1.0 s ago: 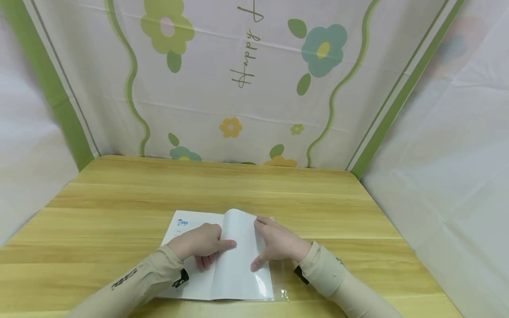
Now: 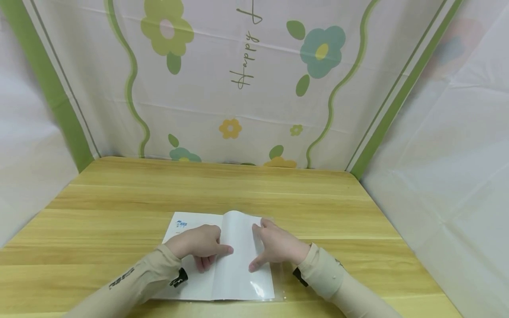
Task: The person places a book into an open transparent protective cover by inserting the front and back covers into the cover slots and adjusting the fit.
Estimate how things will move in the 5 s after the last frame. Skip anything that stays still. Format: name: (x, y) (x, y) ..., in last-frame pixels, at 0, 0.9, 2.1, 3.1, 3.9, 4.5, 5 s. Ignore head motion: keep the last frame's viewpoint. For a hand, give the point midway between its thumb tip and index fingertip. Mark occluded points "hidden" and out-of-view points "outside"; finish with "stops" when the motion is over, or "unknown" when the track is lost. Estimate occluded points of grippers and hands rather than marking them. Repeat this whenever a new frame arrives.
transparent plastic book cover: (258, 271) (259, 272) (257, 269) (255, 268) (257, 264) stops
right hand: (251, 249) (250, 250) (253, 256) (250, 255) (252, 236) (266, 215) (268, 216)

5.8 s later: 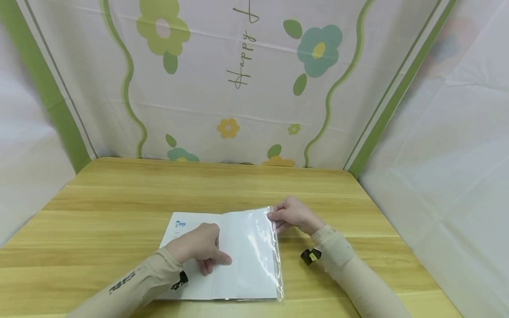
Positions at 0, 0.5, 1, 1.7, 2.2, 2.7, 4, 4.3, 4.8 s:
yellow paperback book: (216, 256) (217, 256) (217, 256) (216, 256) (217, 256) (221, 254) (229, 252) (228, 252) (224, 252)
transparent plastic book cover: (257, 256) (256, 255) (256, 253) (253, 253) (252, 252) (253, 249) (253, 244) (251, 243) (245, 243)
left hand: (221, 264) (222, 263) (221, 264) (221, 264) (222, 263) (225, 259) (235, 222) (243, 221) (248, 223)
right hand: (268, 222) (269, 235) (267, 235) (266, 235) (270, 231) (272, 225) (273, 216) (268, 214) (261, 212)

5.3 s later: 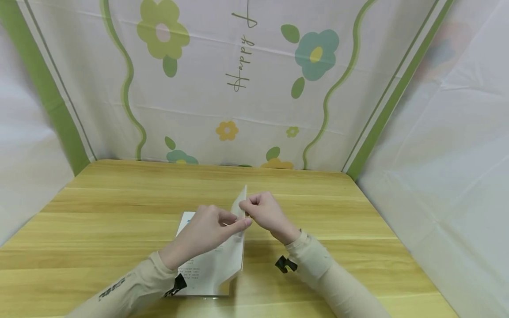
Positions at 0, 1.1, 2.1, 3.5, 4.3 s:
yellow paperback book: (216, 256) (206, 256) (207, 249) (220, 248) (220, 249)
transparent plastic book cover: (235, 247) (217, 254) (209, 248) (220, 248) (220, 249)
left hand: (246, 229) (206, 232) (192, 238) (196, 251) (194, 251)
right hand: (247, 212) (233, 220) (245, 225) (247, 226) (265, 213)

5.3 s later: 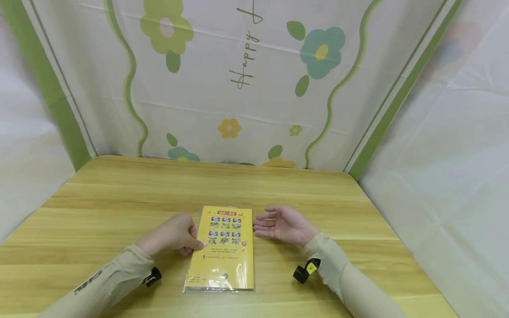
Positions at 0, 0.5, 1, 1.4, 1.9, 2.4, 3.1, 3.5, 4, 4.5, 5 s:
yellow paperback book: (222, 246) (222, 247) (222, 247) (222, 246) (223, 245) (227, 242) (234, 234) (235, 231) (234, 229) stops
transparent plastic book cover: (222, 246) (222, 247) (222, 247) (222, 246) (223, 245) (227, 242) (234, 234) (235, 231) (234, 229) stops
right hand: (261, 215) (258, 216) (254, 217) (251, 219) (247, 225) (250, 224) (256, 219) (256, 215) (256, 210) (257, 209) (258, 207)

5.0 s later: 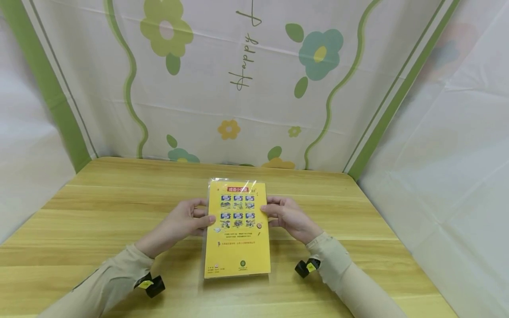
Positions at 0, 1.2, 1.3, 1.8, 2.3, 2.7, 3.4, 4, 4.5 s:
yellow paperback book: (237, 227) (238, 225) (237, 225) (234, 222) (235, 218) (236, 209) (229, 207) (227, 200) (226, 198)
transparent plastic book cover: (237, 227) (238, 225) (237, 225) (234, 222) (235, 218) (236, 209) (229, 207) (227, 200) (226, 198)
left hand: (215, 215) (214, 210) (214, 209) (216, 208) (218, 214) (224, 217) (232, 227) (231, 228) (228, 228)

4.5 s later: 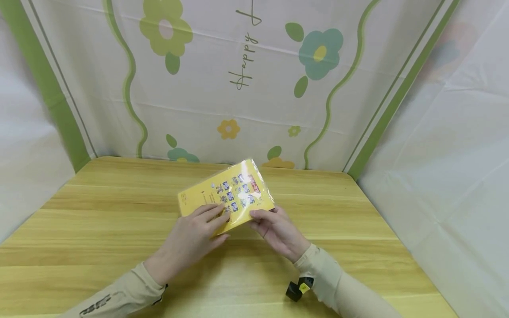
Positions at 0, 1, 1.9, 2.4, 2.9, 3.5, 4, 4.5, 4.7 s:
yellow paperback book: (226, 198) (227, 195) (246, 194) (247, 198) (239, 195) (237, 194) (235, 200) (233, 206) (235, 208)
transparent plastic book cover: (226, 198) (227, 195) (246, 194) (247, 198) (239, 195) (237, 194) (235, 200) (233, 206) (235, 208)
left hand: (228, 228) (216, 213) (225, 213) (223, 210) (218, 204) (215, 199) (210, 196) (208, 199) (209, 201)
right hand: (248, 206) (248, 203) (258, 195) (258, 195) (256, 197) (256, 199) (256, 202) stops

